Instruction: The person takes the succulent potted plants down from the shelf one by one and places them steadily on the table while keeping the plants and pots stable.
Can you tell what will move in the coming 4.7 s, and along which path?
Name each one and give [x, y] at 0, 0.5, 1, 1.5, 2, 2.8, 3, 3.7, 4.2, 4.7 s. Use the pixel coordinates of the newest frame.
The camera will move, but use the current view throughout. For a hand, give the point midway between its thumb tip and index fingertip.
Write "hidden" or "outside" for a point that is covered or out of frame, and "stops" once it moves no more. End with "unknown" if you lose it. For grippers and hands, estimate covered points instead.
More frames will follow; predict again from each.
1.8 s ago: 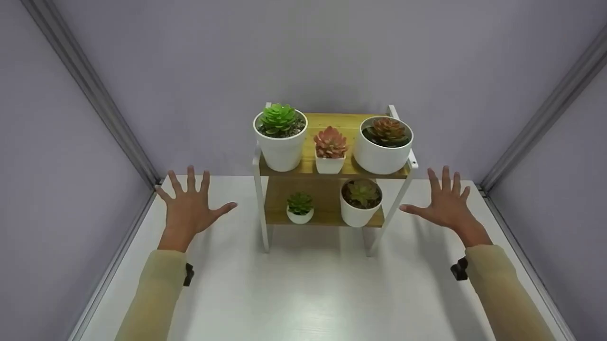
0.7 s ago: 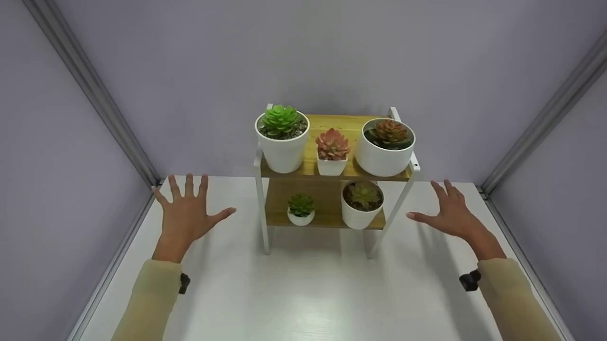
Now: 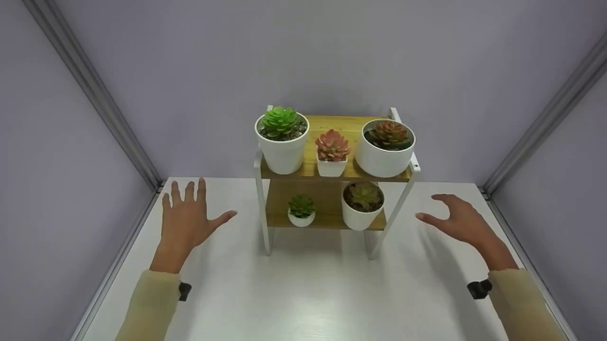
left hand: [220, 196] [223, 201] [227, 200] [234, 199] [242, 190] [247, 167] [249, 159] [262, 140] [271, 134] [280, 131]
right hand: [425, 204] [426, 209] [422, 208] [415, 212] [411, 213] [401, 207] [401, 204] [398, 201] stops

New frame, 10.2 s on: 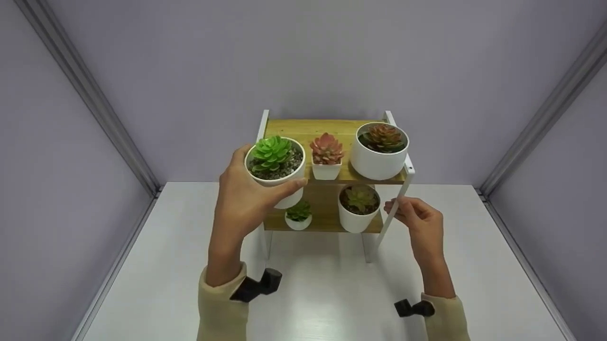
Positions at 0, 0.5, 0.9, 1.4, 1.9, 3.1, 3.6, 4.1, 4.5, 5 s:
bright green succulent in tall round white pot: [276, 170] [280, 187] [280, 197] [273, 212] [272, 220] [259, 238] [253, 240] [245, 245] [239, 245] [236, 242]
left hand: [281, 161] [285, 178] [287, 189] [279, 203] [278, 211] [265, 230] [259, 232] [251, 237] [246, 238] [240, 236]

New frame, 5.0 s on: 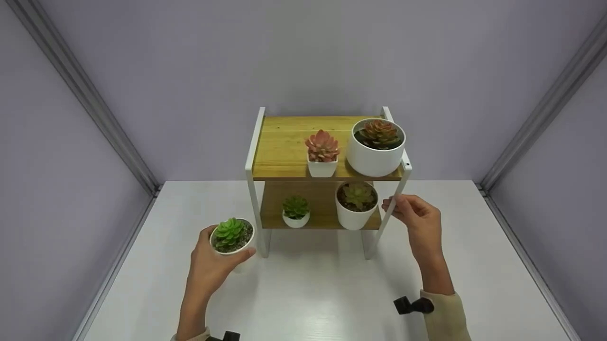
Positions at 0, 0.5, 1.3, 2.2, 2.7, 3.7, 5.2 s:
bright green succulent in tall round white pot: [233, 241] [231, 234] [231, 229] [235, 219] stops
left hand: [238, 234] [235, 229] [235, 224] [239, 214] stops

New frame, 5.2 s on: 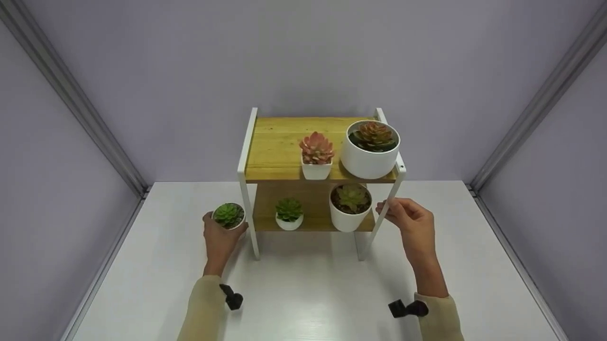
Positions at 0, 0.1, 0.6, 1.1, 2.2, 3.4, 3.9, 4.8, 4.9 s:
left hand: [231, 215] [232, 215] [231, 216] [230, 218] [227, 237] [232, 231] [231, 227] [243, 219] [248, 218]

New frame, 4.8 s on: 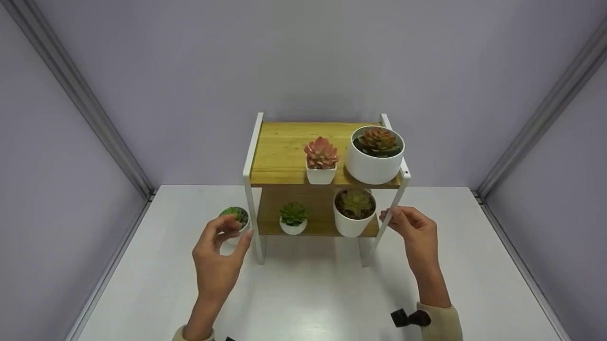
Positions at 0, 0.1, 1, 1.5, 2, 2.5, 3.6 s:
left hand: [247, 223] [252, 222] [271, 212] [274, 198] [291, 186] [304, 172] [315, 161]

